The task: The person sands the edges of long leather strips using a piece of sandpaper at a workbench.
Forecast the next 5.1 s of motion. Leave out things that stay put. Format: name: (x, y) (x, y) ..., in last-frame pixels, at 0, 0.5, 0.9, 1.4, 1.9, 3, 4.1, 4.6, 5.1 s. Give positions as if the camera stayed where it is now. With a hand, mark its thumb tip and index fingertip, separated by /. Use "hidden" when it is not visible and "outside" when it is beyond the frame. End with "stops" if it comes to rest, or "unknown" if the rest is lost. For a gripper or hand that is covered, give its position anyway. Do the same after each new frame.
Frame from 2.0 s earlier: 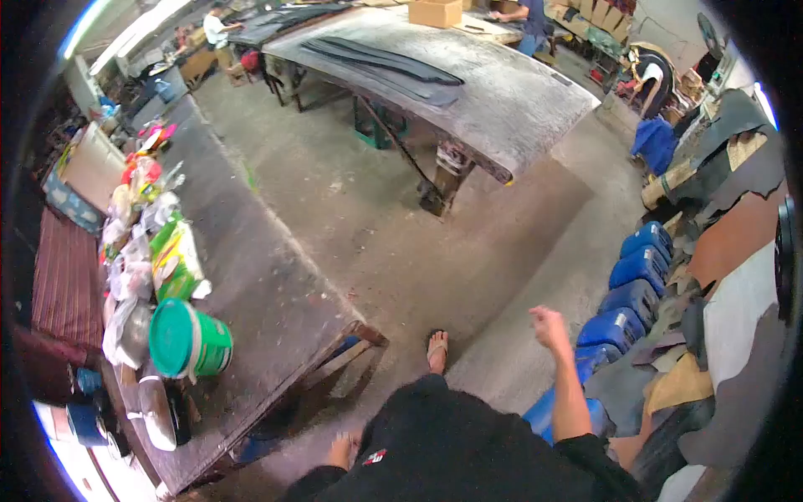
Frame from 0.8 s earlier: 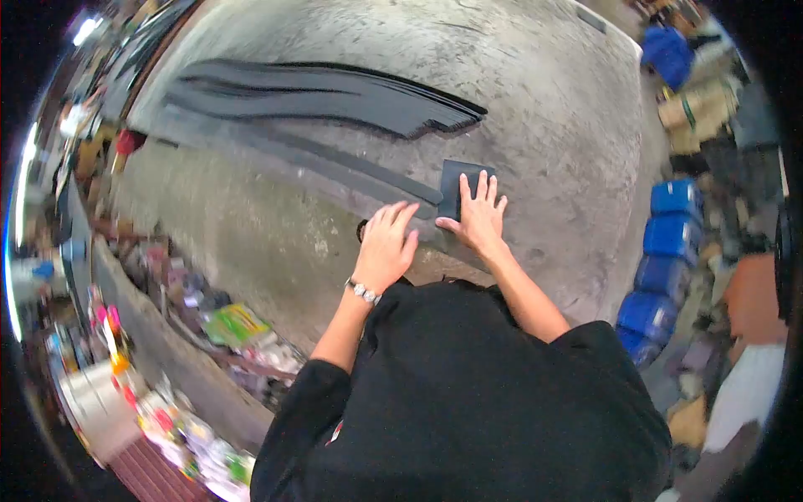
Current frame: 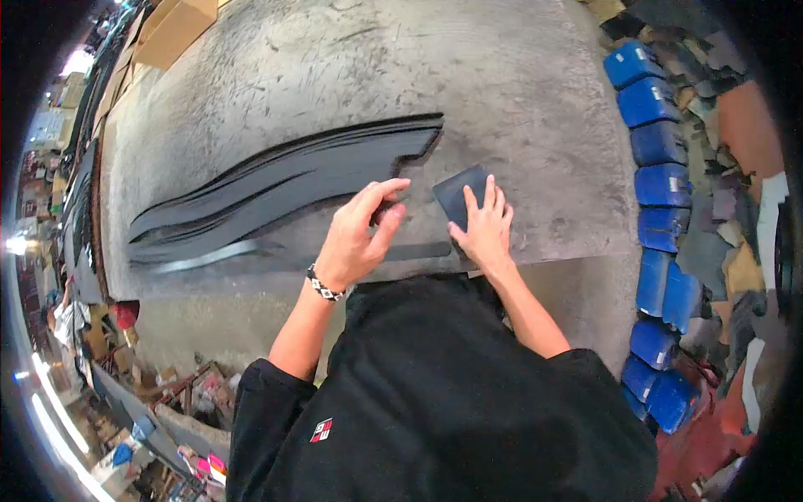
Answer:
dark square sandpaper sheet: (464, 197) (476, 182) (383, 209) (475, 138) (506, 111) (482, 152) (409, 214) (411, 235) (467, 175)
long black leather strip: (270, 247) (266, 253) (248, 267) (250, 263) (254, 249) (258, 261) (254, 258) (261, 268) (265, 264)
left hand: (402, 210)/(403, 185) (366, 225)/(378, 193) (345, 213)/(352, 190) (361, 199)/(369, 173) (345, 185)/(373, 191) (355, 217)/(369, 177) (348, 223)/(365, 197) (359, 248)/(371, 217) (355, 253)/(368, 216)
right hand: (453, 224)/(471, 184) (469, 203)/(469, 177) (383, 239)/(355, 203) (475, 167)/(450, 136) (491, 152)/(454, 115) (471, 170)/(439, 141) (404, 232)/(370, 205) (420, 242)/(385, 217) (459, 198)/(426, 170)

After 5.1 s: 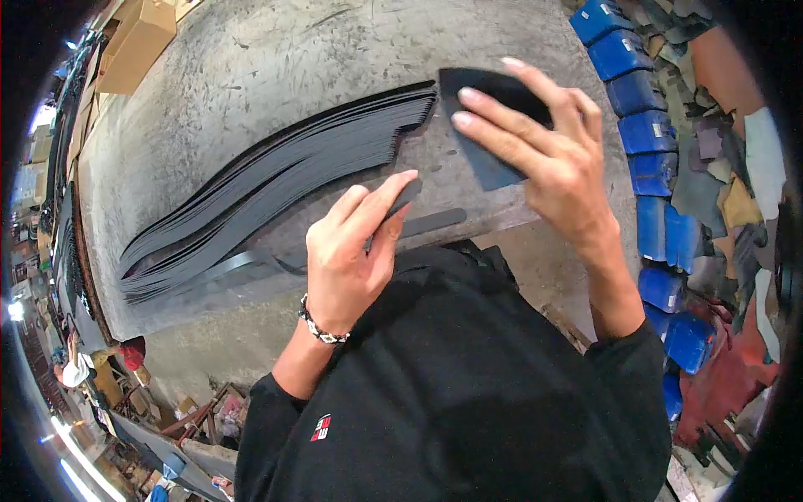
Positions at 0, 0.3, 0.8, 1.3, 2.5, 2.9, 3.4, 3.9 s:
dark square sandpaper sheet: (493, 123) (484, 133) (430, 217) (496, 125) (520, 143) (472, 144) (442, 160) (558, 171)
long black leather strip: (274, 262) (279, 252) (282, 244) (286, 240) (238, 248) (248, 261) (261, 262) (284, 248)
left hand: (390, 219)/(406, 171) (394, 221)/(406, 184) (384, 210)/(398, 174) (399, 210)/(407, 178) (324, 171)/(297, 117) (347, 183)/(347, 137) (368, 186)/(366, 142) (482, 216)/(494, 180)
right hand: (500, 139)/(462, 114) (494, 151)/(457, 129) (450, 232)/(404, 205) (504, 151)/(470, 124) (508, 165)/(508, 126) (456, 173)/(432, 133) (440, 185)/(406, 150) (554, 194)/(548, 164)

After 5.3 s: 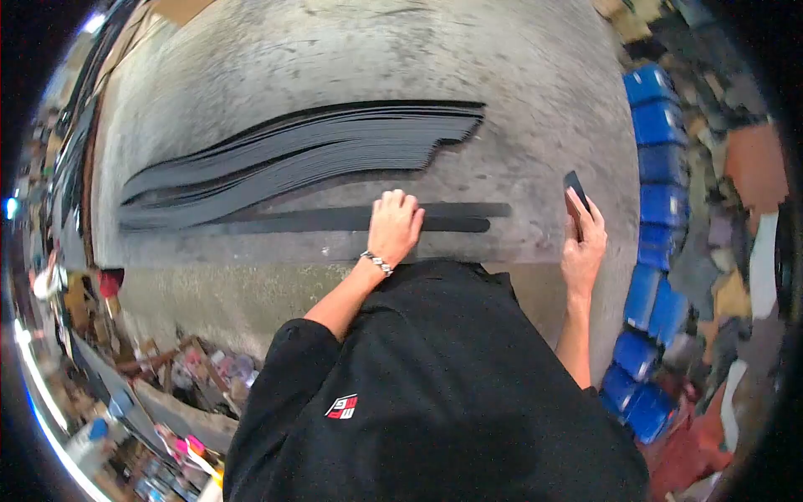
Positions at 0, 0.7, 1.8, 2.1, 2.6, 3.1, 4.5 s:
dark square sandpaper sheet: (576, 201) (580, 235) (581, 243) (582, 230) (585, 206) (572, 203) (569, 190)
long black leather strip: hidden (286, 186) (323, 212) (323, 210) (301, 211) (266, 236) hidden
left hand: (422, 212)/(413, 210) (402, 170)/(400, 167) (412, 176)/(407, 168) (424, 184)/(438, 161) (441, 222)/(462, 170) (408, 172)/(439, 169) (463, 154)/(506, 146)
right hand: (572, 218)/(571, 192) (571, 249)/(580, 226) (570, 252)/(580, 233) (569, 242)/(581, 220) (567, 224)/(579, 196) (557, 219)/(568, 188) (548, 230)/(568, 184)

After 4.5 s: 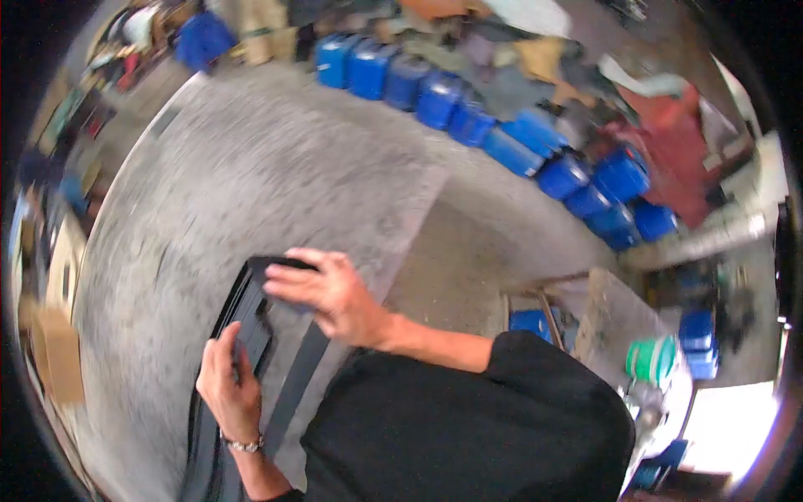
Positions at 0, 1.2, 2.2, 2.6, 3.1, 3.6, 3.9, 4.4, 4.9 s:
dark square sandpaper sheet: (286, 279) (235, 305) (266, 282) (277, 275) (203, 341) (184, 388) (185, 402) (187, 415) (202, 463)
long black leather strip: hidden outside outside outside (193, 495) outside outside (198, 501) (190, 497)
right hand: (318, 303)/(273, 286) (246, 313)/(228, 305) unknown

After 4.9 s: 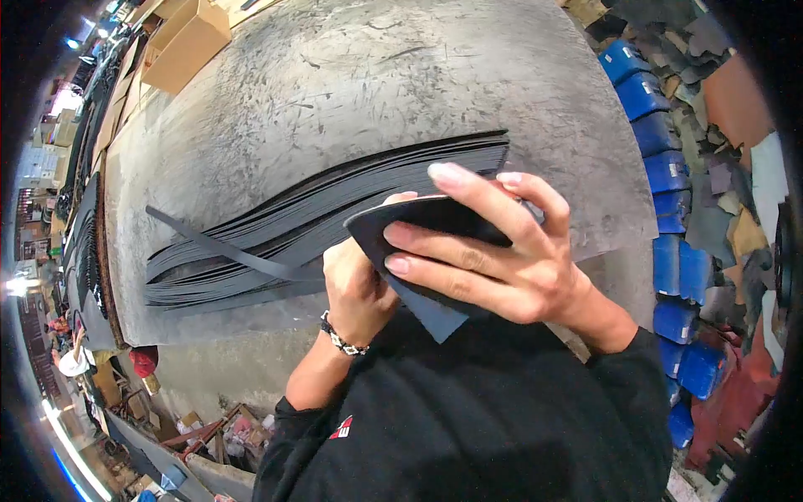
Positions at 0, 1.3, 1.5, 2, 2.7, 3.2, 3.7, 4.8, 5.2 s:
dark square sandpaper sheet: (427, 257) (432, 174) (404, 255) (430, 198) (503, 128) (473, 149) (371, 247) (437, 146) (427, 172)
long black leather strip: (289, 272) (279, 284) (279, 290) (269, 297) (262, 297) (217, 302) (239, 303) (263, 305) (262, 305)
left hand: (400, 235)/(395, 199) (368, 262)/(368, 225) (373, 248)/(374, 217) (381, 236)/(380, 198) (342, 238)/(346, 217) (309, 211)/(280, 157) (350, 232)/(341, 188) (361, 224)/(362, 194) (368, 229)/(366, 201)
right hand: (460, 230)/(422, 212) (431, 212)/(395, 190) (427, 238)/(387, 223) (443, 208)/(405, 189) (526, 165)/(479, 125) (484, 185)/(444, 147) (390, 245)/(348, 220) (442, 182)/(405, 162) (440, 198)/(402, 176)

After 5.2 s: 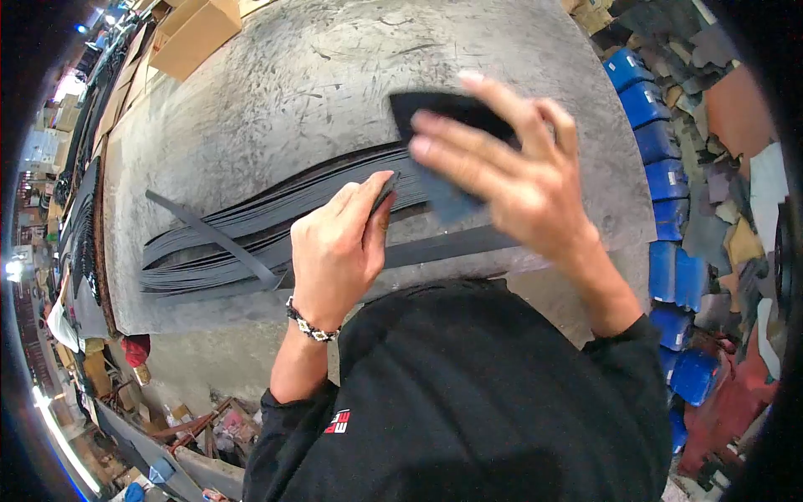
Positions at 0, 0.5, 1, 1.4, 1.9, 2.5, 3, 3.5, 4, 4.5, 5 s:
dark square sandpaper sheet: (449, 148) (444, 160) (419, 225) (425, 209) (441, 183) (478, 148) (464, 149) (405, 244) (429, 171) (405, 233) (424, 176)
long black leather strip: (270, 279) (273, 280) (277, 275) (276, 279) (276, 278) (283, 276) stops
left hand: (384, 205)/(384, 177) (384, 215)/(388, 182) (386, 219)/(388, 185) (381, 227)/(382, 196) (386, 222)/(389, 186) (388, 215)/(393, 193) (381, 221)/(385, 180) (385, 239)/(378, 201) (373, 242)/(369, 206) (372, 243)/(362, 216) (371, 244)/(365, 218)
right hand: (460, 174)/(424, 151) (453, 194)/(422, 165) (445, 212)/(409, 188) (444, 213)/(410, 188) (455, 190)/(422, 165) (493, 172)/(455, 149) (467, 179)/(435, 157) (436, 225)/(398, 206) (443, 206)/(406, 187) (431, 228)/(392, 208) (430, 214)/(397, 192)

